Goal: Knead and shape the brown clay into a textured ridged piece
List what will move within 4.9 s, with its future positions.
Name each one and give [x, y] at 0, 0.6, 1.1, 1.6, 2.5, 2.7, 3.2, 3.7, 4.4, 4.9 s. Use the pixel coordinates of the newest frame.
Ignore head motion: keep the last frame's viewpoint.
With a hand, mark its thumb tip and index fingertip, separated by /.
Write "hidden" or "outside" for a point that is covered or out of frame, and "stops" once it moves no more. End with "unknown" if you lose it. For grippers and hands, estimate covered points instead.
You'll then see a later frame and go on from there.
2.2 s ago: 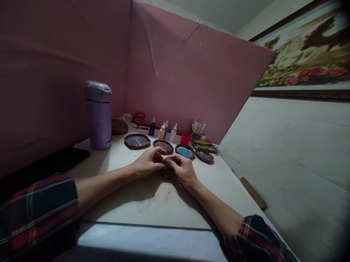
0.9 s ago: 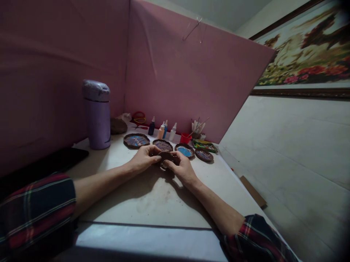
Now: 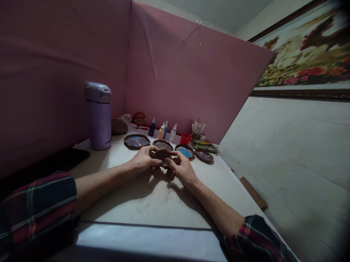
left hand: [165, 163]/[161, 155] [167, 160]/[164, 158] [165, 161]/[165, 158] [165, 161]/[165, 157] [165, 154]/[166, 159] [165, 156]/[165, 157] [165, 161]/[167, 158] [165, 160]/[167, 158] [159, 164]/[165, 155] [159, 163]/[166, 155]

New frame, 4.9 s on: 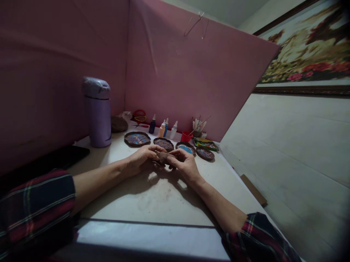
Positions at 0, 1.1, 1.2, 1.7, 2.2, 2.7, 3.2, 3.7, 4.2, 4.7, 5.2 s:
left hand: [159, 161]/[166, 153] [166, 154]/[168, 151] [166, 154]/[168, 151] [163, 153]/[166, 150] [161, 152]/[165, 152] [165, 150]/[167, 153] [168, 156]/[169, 153] [168, 160]/[168, 159] [169, 159]/[171, 156] [168, 152]/[168, 156] [167, 154]/[165, 157]
right hand: [167, 157]/[168, 156] [172, 152]/[172, 155] [172, 153]/[173, 155] [173, 152]/[171, 154] [167, 161]/[167, 153] [172, 154]/[172, 154] [172, 152]/[170, 151] [167, 158]/[166, 155] [170, 156]/[167, 155] [173, 153]/[170, 151] [166, 162]/[166, 157]

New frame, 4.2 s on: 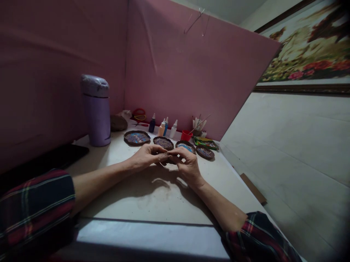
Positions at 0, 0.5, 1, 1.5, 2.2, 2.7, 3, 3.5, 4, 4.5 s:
left hand: [169, 158]/[171, 155] [168, 151]/[168, 155] [167, 154]/[166, 157] [167, 154]/[168, 155] [166, 151]/[169, 151] [166, 158]/[169, 146] [167, 158]/[168, 147] [167, 156]/[167, 148] [167, 156]/[167, 150] [167, 154]/[168, 150]
right hand: [170, 156]/[168, 154] [174, 153]/[170, 150] [166, 161]/[166, 156] [167, 160]/[167, 155] [171, 156]/[170, 152] stops

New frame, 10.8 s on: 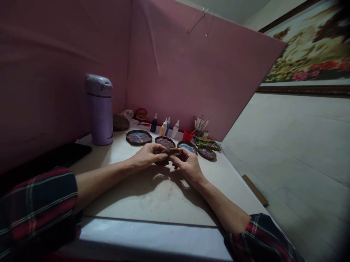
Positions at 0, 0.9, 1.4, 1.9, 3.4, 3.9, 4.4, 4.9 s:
left hand: [170, 157]/[171, 154] [168, 154]/[168, 156] [169, 149]/[171, 154] [168, 154]/[170, 151] [172, 156]/[174, 150] stops
right hand: [170, 157]/[172, 155] [170, 161]/[165, 148] [168, 163]/[166, 147] [172, 153]/[169, 156] stops

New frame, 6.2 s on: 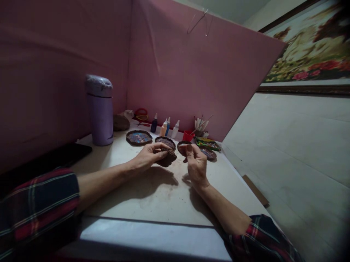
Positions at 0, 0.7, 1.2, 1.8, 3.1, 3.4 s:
left hand: [171, 152]/[172, 151] [172, 153]/[172, 153] [172, 155]/[172, 155] [171, 153]/[173, 151] [171, 156]/[171, 156] [172, 156]/[169, 158]
right hand: [188, 146]/[180, 148] [175, 155]/[170, 149] [173, 158]/[166, 152] [169, 156]/[170, 154] stops

